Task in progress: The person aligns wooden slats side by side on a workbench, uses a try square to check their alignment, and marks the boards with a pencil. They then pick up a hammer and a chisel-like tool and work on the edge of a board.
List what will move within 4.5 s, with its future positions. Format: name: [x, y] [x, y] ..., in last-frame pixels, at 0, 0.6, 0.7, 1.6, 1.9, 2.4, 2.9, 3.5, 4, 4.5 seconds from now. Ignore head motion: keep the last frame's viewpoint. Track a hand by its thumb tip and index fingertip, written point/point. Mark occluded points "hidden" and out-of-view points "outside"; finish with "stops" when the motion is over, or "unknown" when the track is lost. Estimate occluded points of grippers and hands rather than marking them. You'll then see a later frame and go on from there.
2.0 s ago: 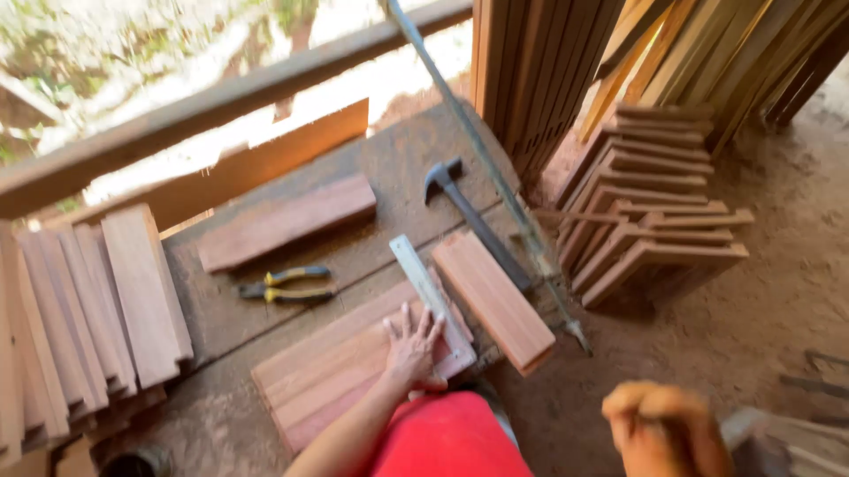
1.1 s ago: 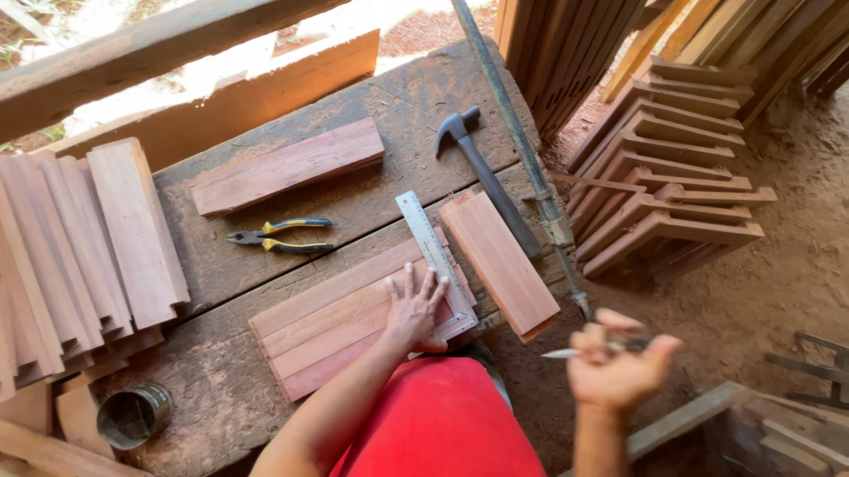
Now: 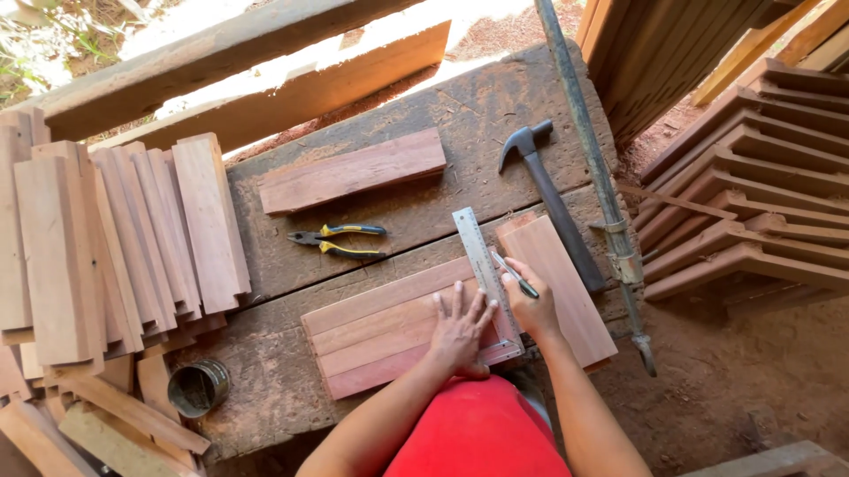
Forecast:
white pencil with black end: [515, 276] [512, 272] [513, 275] [512, 267] [506, 276] [531, 315] [521, 320] [517, 318] [535, 332] [539, 340]
right hand: [505, 280]/[506, 261] [501, 275]/[500, 260] [502, 278]/[502, 266] [502, 270]/[500, 255] [498, 279]/[495, 263] [523, 316]/[522, 299] [515, 323]/[512, 309] [511, 321]/[507, 308] [525, 329]/[521, 317] [528, 336]/[532, 350]

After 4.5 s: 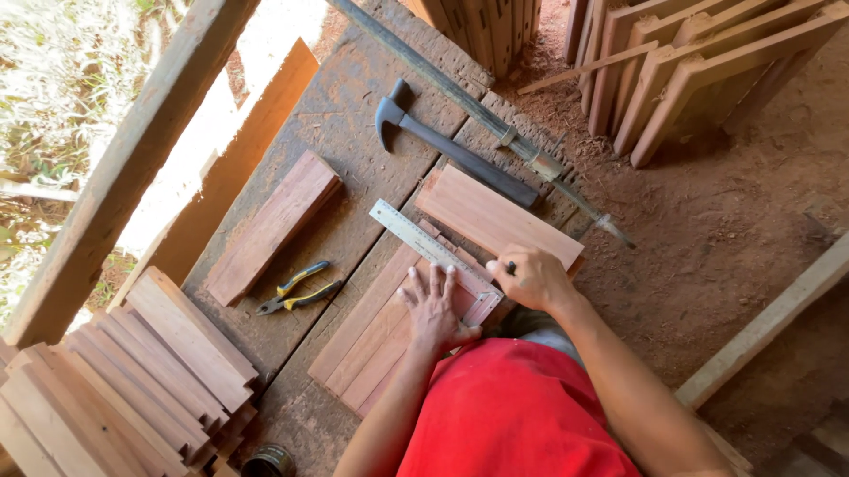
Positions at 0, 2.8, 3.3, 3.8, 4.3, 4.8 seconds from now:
metal try square: [434, 249] hidden hidden [672, 255] [453, 239] [427, 229]
white pencil with black end: [508, 268] hidden hidden [725, 287] [517, 272] [496, 267]
pale pink wooden slat: [369, 303] [384, 290] [389, 287] [381, 325] [401, 335] [408, 329]
left hand: [485, 334]/[451, 268] [404, 287]/[383, 275] [400, 285]/[386, 272] [402, 310]/[393, 285] [448, 315]/[421, 285] [469, 304]/[466, 264]

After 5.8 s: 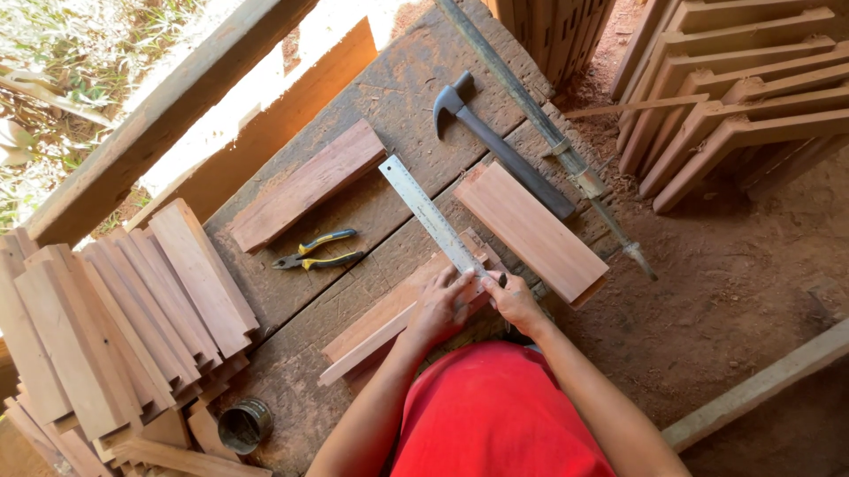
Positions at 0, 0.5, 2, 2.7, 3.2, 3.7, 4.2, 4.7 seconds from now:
metal try square: [439, 227] [435, 226] [436, 228] [486, 221] [478, 248] [443, 257] [445, 249] [444, 248]
white pencil with black end: [500, 280] [499, 280] [499, 271] [540, 283] [539, 299] [502, 305] stops
pale pink wooden slat: [401, 323] [399, 322] [398, 327] [400, 323] [401, 331] [409, 344] stops
left hand: [467, 309]/[473, 273] [464, 307]/[472, 273] [467, 308]/[473, 273] [434, 321]/[418, 281] [428, 328]/[427, 315] [486, 349]/[467, 285] [472, 335]/[471, 284] [473, 335]/[471, 285]
right hand: [481, 279]/[476, 277] [481, 279]/[476, 277] [486, 267]/[479, 262] [516, 284]/[518, 277] [522, 301]/[515, 289] [483, 309]/[479, 300] [479, 304]/[475, 300] [478, 303]/[476, 295]

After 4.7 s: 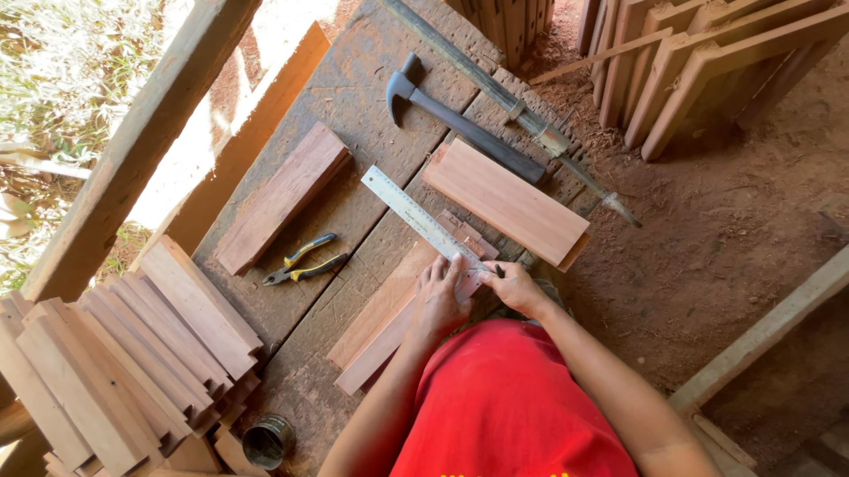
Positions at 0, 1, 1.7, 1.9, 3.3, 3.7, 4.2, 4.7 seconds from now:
metal try square: [426, 227] [425, 227] [425, 227] [422, 225] [600, 202] [594, 208] [590, 204] [586, 203]
white pencil with black end: [497, 270] [523, 252] [490, 252] [480, 251] [645, 295] [643, 297] [643, 293] [639, 291]
pale pink wooden slat: [406, 325] [401, 327] [403, 327] [402, 326] [380, 278] [370, 267] stops
left hand: [471, 306]/[458, 257] [468, 298]/[460, 255] [468, 301]/[458, 256] [467, 298]/[457, 254] [393, 296]/[378, 267] [375, 273]/[366, 253] [384, 266]/[361, 243] [386, 265]/[364, 246]
right hand: [471, 274]/[469, 267] [538, 230]/[518, 234] [482, 257]/[477, 249] [471, 257]/[466, 246] [632, 274]/[626, 271] [626, 278]/[620, 275] [626, 273]/[621, 270] [623, 271]/[616, 268]

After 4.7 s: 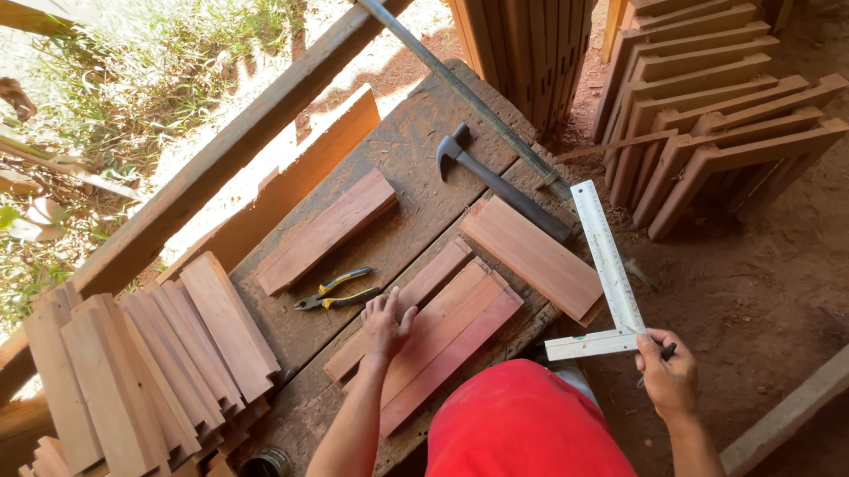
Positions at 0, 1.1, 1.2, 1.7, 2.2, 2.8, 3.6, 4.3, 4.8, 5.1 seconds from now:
metal try square: [610, 272] [624, 270] [626, 269] [628, 265] [625, 260] [571, 268] [476, 282] [480, 274] stops
white pencil with black end: [659, 360] [670, 364] [670, 362] [679, 357] [675, 346] [645, 347] [555, 325] stops
pink wooden slat: [432, 342] [432, 342] [432, 342] [451, 342] [440, 363] [438, 365] [439, 371] [443, 365] stops
left hand: [414, 308]/[396, 287] [462, 320]/[465, 307] [469, 317]/[475, 304] [496, 301]/[495, 282] [497, 327]/[495, 306] [473, 358]/[454, 329] [504, 358]/[484, 322] [511, 353]/[513, 314] stops
right hand: [644, 338]/[637, 336] [654, 343]/[651, 340] [653, 343]/[650, 339] [659, 340]/[655, 334] [657, 330]/[653, 326] [622, 338]/[616, 329] [534, 325]/[531, 320] stops

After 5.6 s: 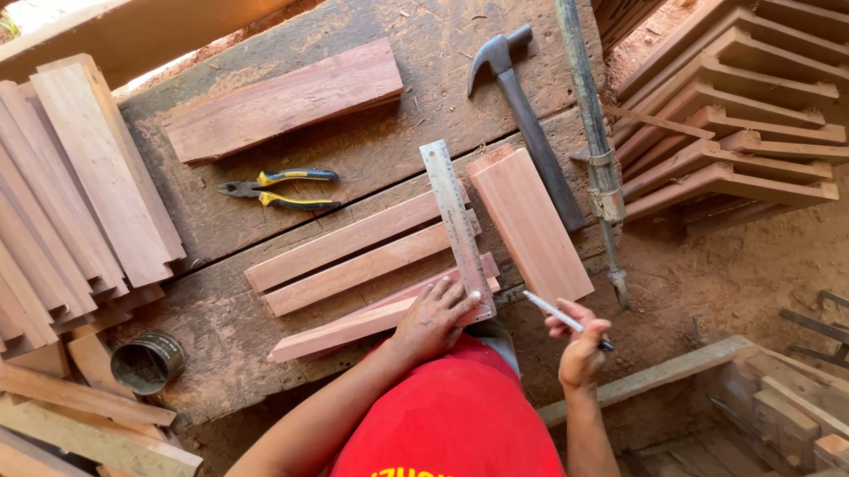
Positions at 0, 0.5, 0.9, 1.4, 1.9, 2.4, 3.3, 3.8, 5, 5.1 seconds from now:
metal try square: [458, 231] [458, 231] [459, 231] [459, 233] [458, 235] [519, 259] [463, 246] [458, 237] stops
white pencil with black end: [566, 319] [523, 324] [524, 322] [521, 342] [548, 354] [562, 350] [516, 323] [510, 314] stops
left hand: [460, 330]/[480, 296] [460, 329]/[479, 295] [460, 330]/[479, 295] [462, 329]/[478, 296] [460, 334]/[479, 300] [426, 328]/[436, 293] [435, 322]/[434, 286] [466, 337]/[475, 285] [462, 322]/[467, 278] [462, 321]/[467, 278]
right hand: [610, 321]/[560, 299] [518, 319]/[511, 306] [521, 316]/[511, 303] [519, 339]/[514, 327] [528, 334]/[527, 349] [542, 341]/[543, 323] [491, 318]/[490, 301] [489, 310]/[486, 300] stops

